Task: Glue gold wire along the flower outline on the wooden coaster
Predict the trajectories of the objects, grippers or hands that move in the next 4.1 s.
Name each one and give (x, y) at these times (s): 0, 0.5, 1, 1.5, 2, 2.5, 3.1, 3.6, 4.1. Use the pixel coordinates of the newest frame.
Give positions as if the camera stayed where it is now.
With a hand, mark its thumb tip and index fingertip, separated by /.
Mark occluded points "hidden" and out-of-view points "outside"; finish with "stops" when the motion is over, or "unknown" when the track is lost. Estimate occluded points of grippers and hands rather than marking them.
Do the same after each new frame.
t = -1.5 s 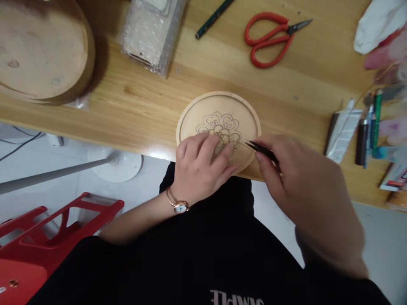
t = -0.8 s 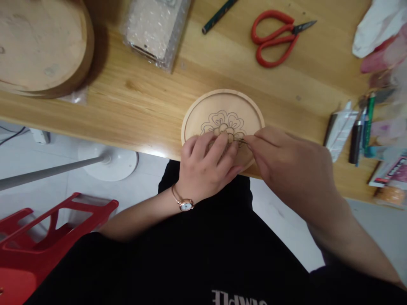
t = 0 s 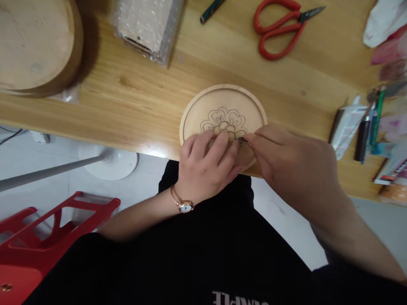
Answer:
black tweezers: (244, 140) (244, 140) (243, 141) (249, 143) (284, 167) (280, 167) (245, 154) (243, 152) (246, 151)
gold wire: hidden hidden (264, 205) (262, 204) (259, 178) (264, 183) (265, 199) (262, 195) (266, 194)
left hand: (244, 163)/(237, 143) (245, 162)/(238, 142) (243, 163)/(239, 142) (240, 161)/(240, 143) (239, 162)/(238, 140) (231, 159)/(236, 142) (228, 156)/(232, 143) stops
right hand: (259, 144)/(254, 150) (256, 145)/(248, 149) (251, 147)/(249, 154) (257, 147)/(254, 149) (271, 164)/(268, 154) (261, 161)/(261, 156) (244, 152)/(237, 143) (245, 152)/(235, 142) (247, 150)/(234, 143)

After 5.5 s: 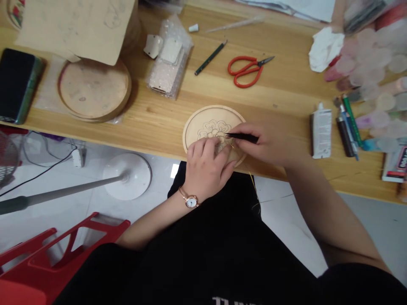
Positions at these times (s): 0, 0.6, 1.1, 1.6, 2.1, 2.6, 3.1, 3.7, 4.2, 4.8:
black tweezers: (243, 136) (243, 148) (241, 148) (243, 147) (241, 146) (239, 148) (236, 148) (234, 145) (237, 145) (237, 150)
gold wire: (253, 181) (258, 199) (259, 196) (261, 195) (258, 184) (257, 188) (252, 190) (250, 193) (254, 192) (258, 190)
left hand: (234, 161)/(230, 147) (234, 161)/(229, 148) (235, 159)/(227, 151) (235, 160)/(228, 151) (240, 167)/(229, 148) (233, 171)/(231, 148) (217, 142)/(224, 125) (217, 139)/(221, 131) (224, 159)/(236, 151) (228, 159)/(237, 147)
right hand: (238, 141)/(226, 142) (243, 149)/(226, 144) (243, 148)/(225, 144) (245, 147)/(228, 145) (249, 144)/(231, 148) (250, 144)/(231, 150) (249, 143)/(230, 147) (245, 142)/(229, 143) (249, 144)/(239, 149) (248, 147)/(234, 151)

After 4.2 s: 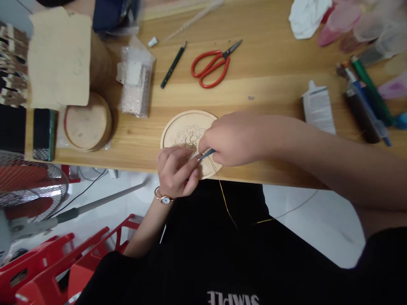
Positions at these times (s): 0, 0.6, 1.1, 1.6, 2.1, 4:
left hand: (195, 170)/(204, 160) (194, 171)/(200, 158) (197, 176)/(202, 160) (199, 179)/(204, 159) (192, 173)/(206, 156) (197, 170)/(203, 160)
right hand: (219, 151)/(212, 156) (212, 157)/(206, 159) (207, 162)/(208, 157) unknown

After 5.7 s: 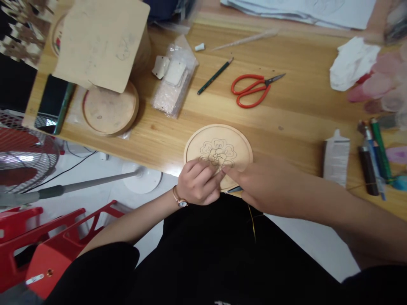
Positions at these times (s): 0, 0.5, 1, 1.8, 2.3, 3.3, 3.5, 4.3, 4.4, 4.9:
black tweezers: (235, 190) (236, 186) (236, 186) (234, 187) (233, 187) (232, 181) (232, 180) (235, 173) (237, 167) (236, 165)
gold wire: (252, 222) (253, 220) (252, 221) (251, 221) (249, 220) (252, 223) (254, 223) (241, 228) (246, 222) (238, 209)
left hand: (217, 183)/(224, 175) (217, 184)/(225, 174) (217, 183)/(226, 174) (217, 183)/(226, 174) (217, 183)/(225, 174) (229, 191)/(224, 175) (234, 199)/(224, 175) (224, 186)/(221, 164) (223, 180)/(222, 159) (220, 175)/(224, 156)

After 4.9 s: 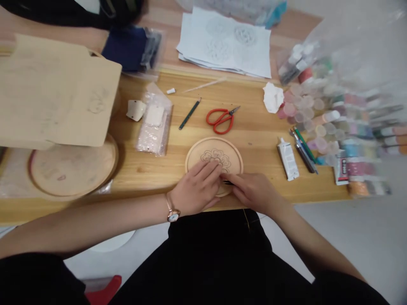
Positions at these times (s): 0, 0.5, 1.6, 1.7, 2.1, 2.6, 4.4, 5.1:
black tweezers: (229, 182) (227, 184) (227, 186) (226, 186) (226, 187) (224, 186) (251, 166) (246, 162)
gold wire: (247, 221) (240, 215) (241, 214) (241, 213) (240, 212) (241, 213) (237, 206) (238, 207)
right hand: (232, 184)/(218, 174) (230, 183)/(220, 176) (231, 184)/(221, 178) (231, 184)/(221, 179) (231, 186)/(220, 179) (232, 183)/(221, 179) (237, 168)/(236, 159) (241, 167)/(241, 163)

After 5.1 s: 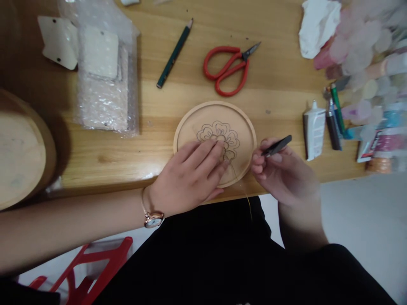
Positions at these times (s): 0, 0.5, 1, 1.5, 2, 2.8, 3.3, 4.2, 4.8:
black tweezers: (277, 147) (297, 154) (333, 199) (273, 170) (261, 167) (259, 167) (331, 265) outside (322, 74)
gold wire: (249, 203) (245, 207) (240, 207) (237, 201) (240, 198) (240, 198) (244, 218) stops
left hand: (223, 187)/(227, 161) (226, 189)/(231, 164) (228, 212)/(237, 204) (236, 223)/(236, 186) (232, 209)/(235, 176) (228, 201)/(237, 178) (249, 233)/(261, 231) (197, 258)/(192, 236) (181, 255)/(169, 259)
right hand: (267, 157)/(267, 148) (294, 169)/(271, 158) (288, 194)/(300, 183) (247, 166)/(247, 163) (234, 160)/(233, 156) (235, 159)/(233, 156) (273, 237)/(281, 252) outside (284, 77)/(280, 78)

